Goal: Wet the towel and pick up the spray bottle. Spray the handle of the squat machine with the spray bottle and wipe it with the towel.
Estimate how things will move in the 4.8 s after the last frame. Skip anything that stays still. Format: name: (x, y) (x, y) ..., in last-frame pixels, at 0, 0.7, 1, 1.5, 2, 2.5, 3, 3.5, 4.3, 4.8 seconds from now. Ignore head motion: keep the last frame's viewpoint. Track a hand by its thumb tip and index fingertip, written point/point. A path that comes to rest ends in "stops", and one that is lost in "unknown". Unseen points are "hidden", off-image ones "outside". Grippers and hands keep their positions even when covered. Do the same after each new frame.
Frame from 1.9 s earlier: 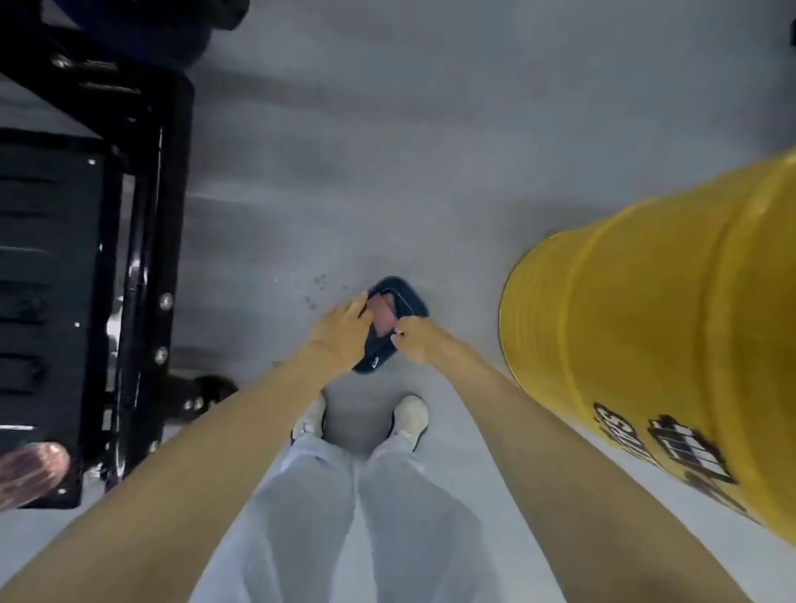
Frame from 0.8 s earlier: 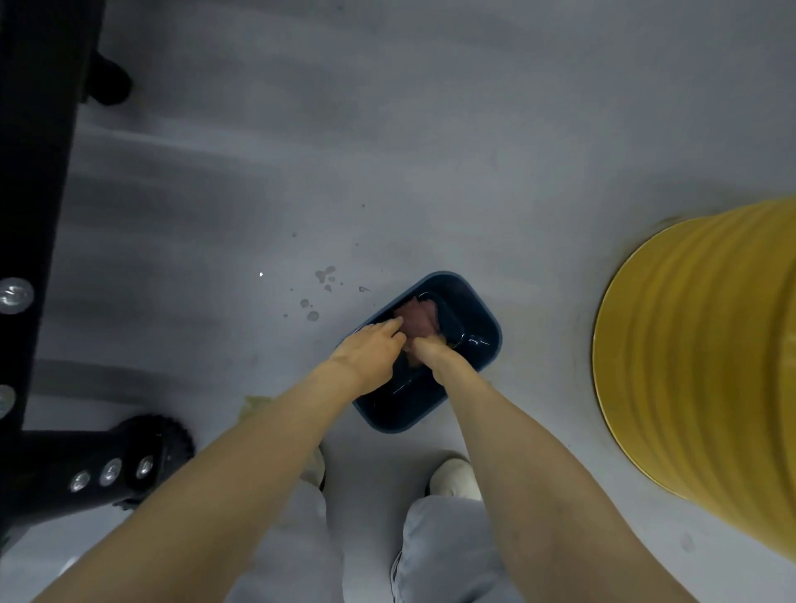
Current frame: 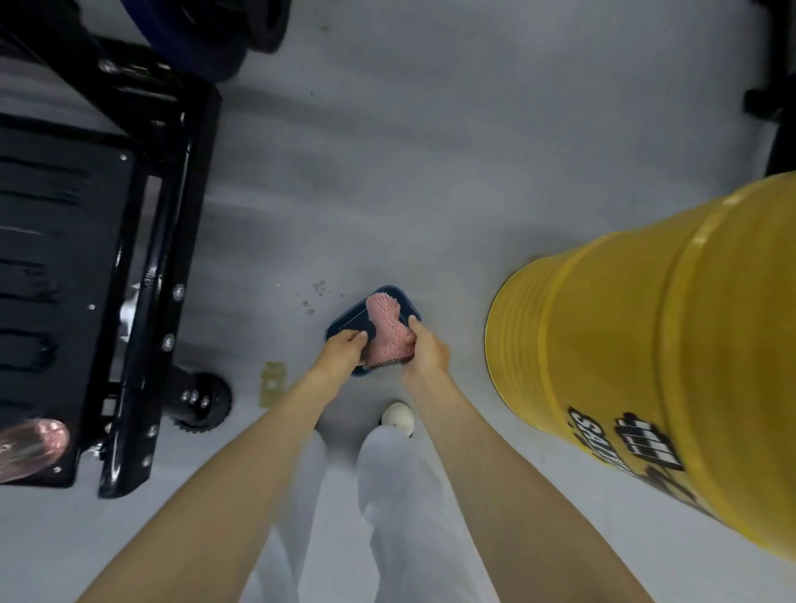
pink towel: (388, 332) (288, 374) (129, 442) outside (21, 479) (40, 478) outside outside outside hidden
clear pink spray bottle: (30, 448) (30, 448) (30, 448) (37, 446) (99, 423) (110, 415) (0, 336) outside outside hidden
left hand: (362, 333)/(372, 342) (242, 359)/(261, 334) (123, 427)/(153, 388) outside outside outside outside unknown
right hand: (403, 322)/(403, 326) (270, 398)/(257, 371) (49, 401)/(57, 421) outside outside/(45, 463) outside/(54, 465) outside unknown

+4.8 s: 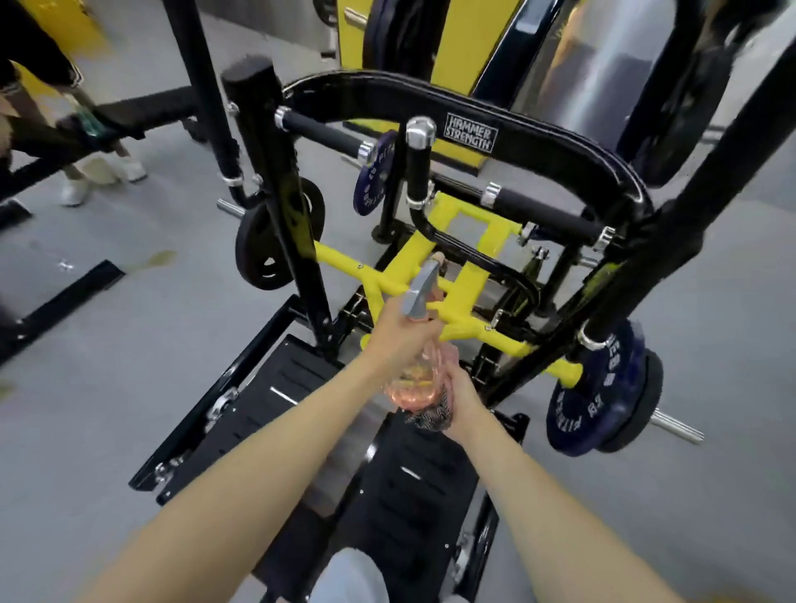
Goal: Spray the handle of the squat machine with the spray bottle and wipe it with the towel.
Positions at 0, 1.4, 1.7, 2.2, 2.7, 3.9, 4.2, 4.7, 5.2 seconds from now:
pink towel: (438, 398) (560, 315) (564, 324) (560, 322) (623, 341) (644, 411) (638, 444) (684, 387) (747, 306)
clear pink spray bottle: (415, 363) (510, 244) (519, 252) (458, 250) (494, 223) (518, 295) (482, 339) (537, 236) (679, 121)
left hand: (440, 323)/(445, 307) (554, 251)/(556, 236) (555, 251)/(554, 243) (489, 235)/(488, 233) (539, 220)/(540, 212) (579, 287)/(614, 262) (542, 338)/(545, 327) (583, 223)/(597, 208) (698, 93)/(717, 78)
right hand: (434, 348)/(405, 354) (548, 278)/(549, 276) (549, 291)/(552, 296) (551, 295)/(559, 305) (608, 318)/(620, 317) (630, 373)/(650, 377) (631, 420)/(655, 418) (656, 359)/(680, 360) (730, 274)/(734, 284)

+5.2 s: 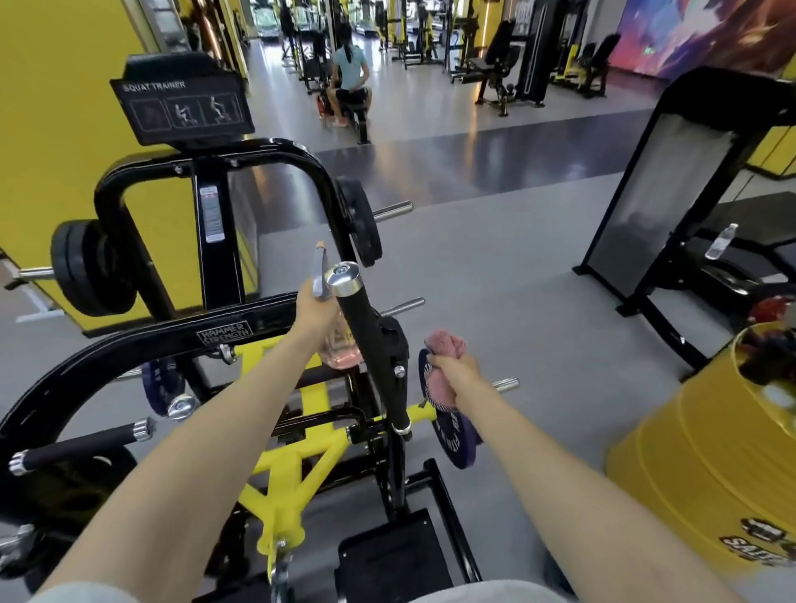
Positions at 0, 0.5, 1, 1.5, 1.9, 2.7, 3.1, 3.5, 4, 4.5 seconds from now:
pink towel: (443, 369) (430, 347) (424, 343) (430, 348) (434, 376) (419, 471) (378, 456) (370, 441) (346, 425) (329, 303)
clear pink spray bottle: (336, 331) (388, 308) stops
left hand: (337, 295)/(338, 294) (394, 283)/(387, 278) (418, 282)/(394, 237) (401, 293)/(381, 262) (343, 370)/(340, 377) (419, 480)/(413, 458) (370, 434)/(376, 423) (371, 440)/(374, 401) (341, 410)/(344, 407) (320, 285)/(329, 286)
right hand: (424, 362)/(432, 359) (416, 339)/(423, 339) (407, 330)/(416, 334) (413, 335)/(423, 335) (442, 341)/(442, 362) (420, 430)/(411, 437) (391, 426)/(393, 433) (377, 421)/(365, 425) (356, 412)/(348, 411) (372, 302)/(367, 292)

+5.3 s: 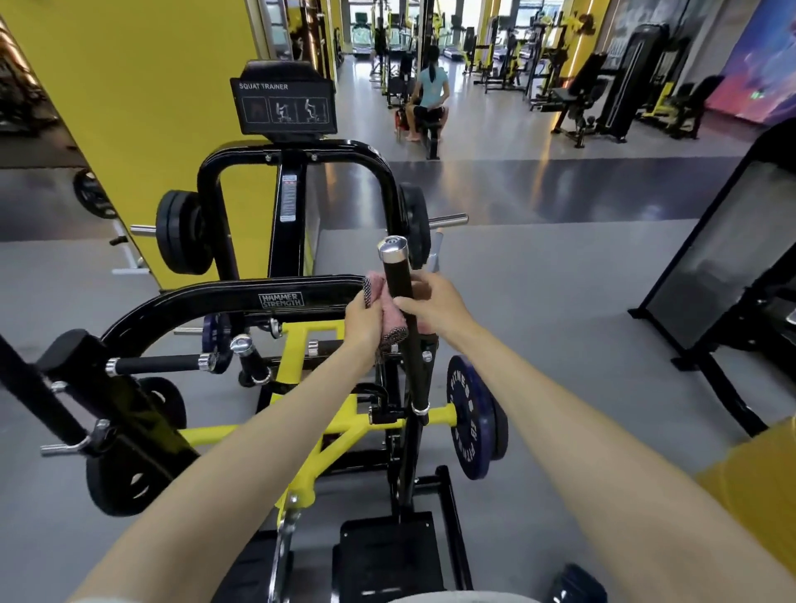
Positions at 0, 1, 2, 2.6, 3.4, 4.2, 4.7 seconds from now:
pink towel: (387, 308) (403, 426) (394, 350) (381, 284) (399, 281) (416, 343) (427, 399)
left hand: (385, 293)/(393, 291) (399, 409)/(393, 416) (390, 337)/(396, 340) (372, 272)/(378, 269) (394, 287)/(405, 280) (407, 354)/(419, 347) (408, 423)/(417, 416)
right hand: (392, 300)/(395, 280) (401, 305)/(399, 281) (394, 301)/(394, 281) (411, 289)/(403, 299) (413, 281)/(410, 293) (385, 295)/(395, 291) (387, 298)/(401, 291)

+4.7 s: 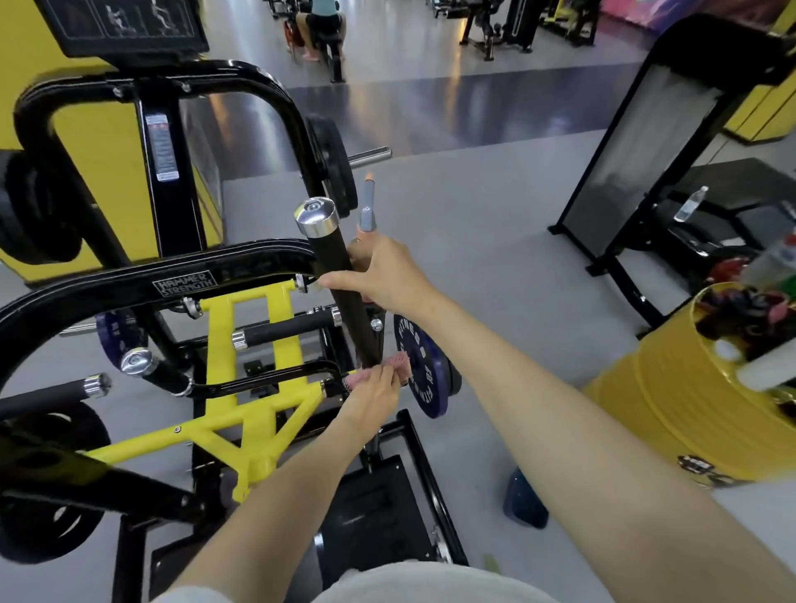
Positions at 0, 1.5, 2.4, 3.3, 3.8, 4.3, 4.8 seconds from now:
pink towel: (383, 370) (374, 276) (351, 222) (372, 322) (384, 362) (402, 374) (384, 376)
left hand: (368, 401)/(376, 390) (338, 273)/(342, 266) (316, 201)/(314, 183) (300, 199)/(311, 188) (297, 201)/(305, 190) stops
right hand: (320, 278)/(337, 268) (388, 216)/(360, 251) (342, 190)/(347, 190) (371, 296)/(363, 297) (388, 343)/(377, 342) (401, 352)/(402, 364) (387, 352)/(385, 359)

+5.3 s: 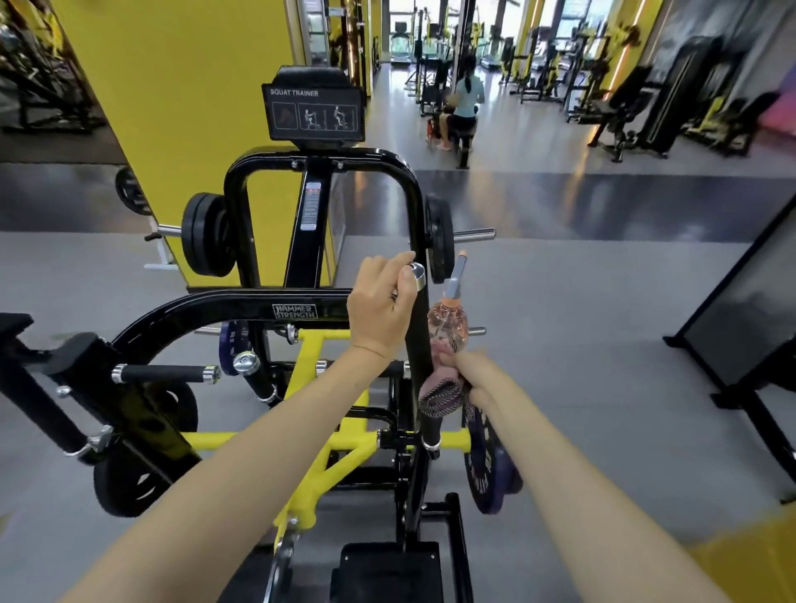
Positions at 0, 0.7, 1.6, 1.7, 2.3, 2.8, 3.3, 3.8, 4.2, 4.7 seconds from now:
pink towel: (443, 383) (441, 274) (382, 300) (384, 313) (410, 396) (414, 432) (407, 433) (397, 404) (387, 355) (382, 284)
left hand: (398, 265)/(409, 261) (409, 254)/(416, 246) (382, 291)/(403, 279) (381, 301)/(399, 298) (399, 388)/(413, 397) (415, 421)/(417, 433) (411, 421)/(424, 422) (412, 391)/(418, 395) (402, 341)/(417, 340) (384, 266)/(395, 264)
right hand: (435, 364)/(434, 357) (434, 252)/(428, 246) (393, 231)/(408, 216) (390, 230)/(403, 216) (403, 243)/(389, 261) (406, 244)/(395, 268) (410, 247)/(401, 269) (402, 245)/(394, 268) (405, 246)/(398, 271) (449, 226)/(432, 234)

